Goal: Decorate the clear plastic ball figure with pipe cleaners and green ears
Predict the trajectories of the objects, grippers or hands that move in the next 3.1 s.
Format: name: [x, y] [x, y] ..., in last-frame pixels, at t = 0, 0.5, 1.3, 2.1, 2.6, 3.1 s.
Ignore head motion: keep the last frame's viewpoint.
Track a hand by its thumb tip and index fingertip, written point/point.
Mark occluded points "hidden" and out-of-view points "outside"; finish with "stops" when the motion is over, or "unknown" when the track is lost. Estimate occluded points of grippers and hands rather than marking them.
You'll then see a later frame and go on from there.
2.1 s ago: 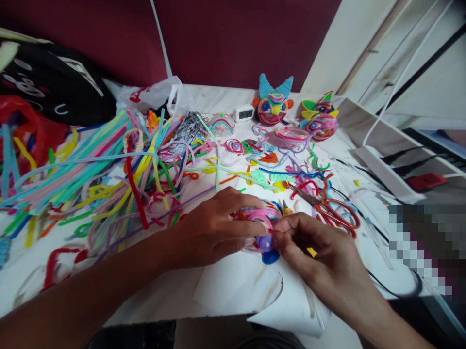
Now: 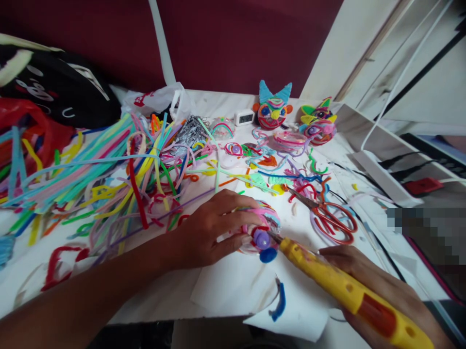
yellow hot glue gun: [349, 293] [344, 287] [345, 290] [359, 287] [299, 257] [298, 254]
right hand: [340, 280]/[318, 268] [327, 280]/[317, 269] [330, 278]/[324, 280] [347, 283]/[332, 263] [320, 265]/[306, 240] [292, 260]/[275, 234]

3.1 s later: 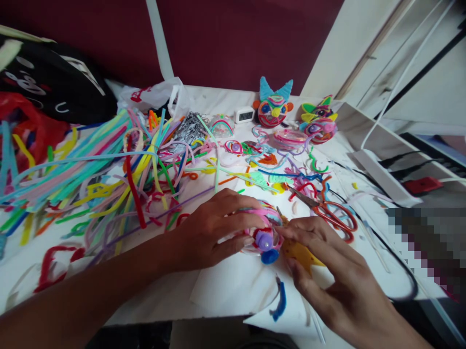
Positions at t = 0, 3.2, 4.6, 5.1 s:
yellow hot glue gun: [300, 254] [353, 294] hidden hidden
right hand: [293, 260]/[277, 234] [347, 297]/[325, 271] unknown

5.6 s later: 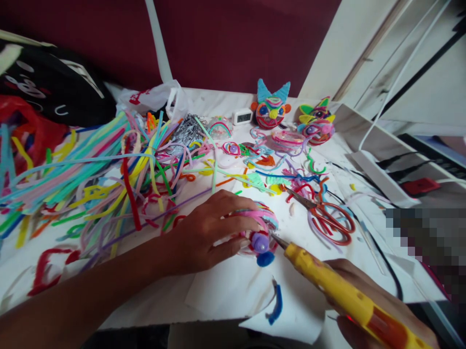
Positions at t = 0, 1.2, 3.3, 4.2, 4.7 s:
clear plastic ball figure with pipe cleaners: [256, 232] [254, 233] [253, 212] [253, 208] [252, 207]
yellow hot glue gun: [351, 302] [303, 254] stops
left hand: [247, 242]/[263, 230] [247, 240]/[262, 223] [242, 222]/[239, 180] [241, 211]/[236, 176] [242, 206]/[234, 173]
right hand: [340, 306]/[320, 274] [321, 266]/[306, 242] unknown

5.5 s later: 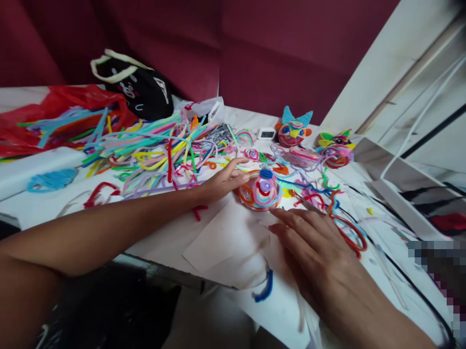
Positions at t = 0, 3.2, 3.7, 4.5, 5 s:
looped light blue pipe cleaner: hidden hidden [279, 124] [284, 121] [285, 138]
left hand: [252, 177]/[251, 163] [279, 134]/[274, 133] [273, 128]/[278, 132] [281, 128]/[279, 134] [274, 136]/[278, 138]
right hand: [281, 240]/[271, 234] [339, 258]/[330, 253] [345, 264]/[341, 254] [346, 153]/[339, 155] [293, 138]/[288, 143]

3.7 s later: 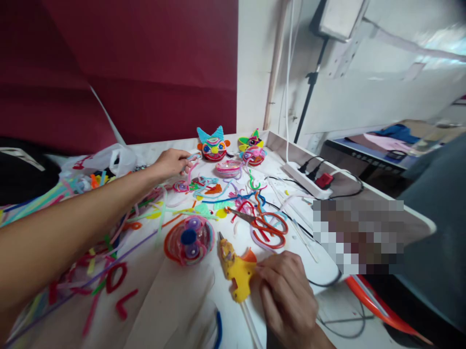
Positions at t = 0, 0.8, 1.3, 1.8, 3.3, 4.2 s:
looped light blue pipe cleaner: [192, 158] [185, 164] [195, 177] [176, 173] [185, 164] [204, 169]
left hand: [189, 164]/[196, 164] [185, 173]/[188, 176] [183, 180]/[189, 180] [164, 175]/[166, 169] [183, 169]/[190, 171] [174, 191]/[180, 193]
right hand: [266, 279]/[257, 278] [229, 190]/[229, 189] [201, 175]/[202, 178] [186, 167]/[190, 173] [188, 166]/[195, 173] [192, 167]/[194, 165]

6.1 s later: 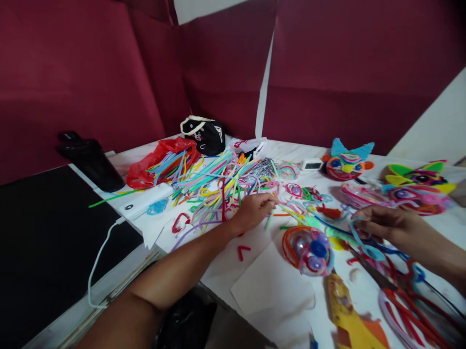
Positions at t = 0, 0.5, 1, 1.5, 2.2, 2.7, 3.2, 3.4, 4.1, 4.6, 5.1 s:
looped light blue pipe cleaner: [363, 239] [363, 237] [361, 239] [354, 237] [349, 233] [356, 229] [367, 229] [373, 235] [373, 233] [405, 207] hidden
light blue pipe cleaner ear: [157, 207] hidden hidden hidden [204, 181] hidden hidden hidden [205, 179] [205, 179] hidden
left hand: [274, 205]/[279, 208] [211, 183]/[209, 179] [211, 183]/[208, 181] [209, 167]/[209, 165] [209, 169]/[209, 164] [239, 201]/[242, 205] [272, 199]/[270, 194] [269, 186]/[268, 180] [297, 201]/[296, 194] [290, 201]/[287, 205] [294, 197]/[290, 194]
right hand: [352, 225]/[356, 228] [350, 226]/[354, 228] [349, 227]/[354, 228] [347, 219]/[347, 225] [342, 216]/[343, 220] [343, 219]/[347, 218] [378, 228]/[374, 225] [392, 242]/[385, 239] [391, 246]/[380, 243] [405, 210]/[403, 210] [447, 235]/[434, 231]

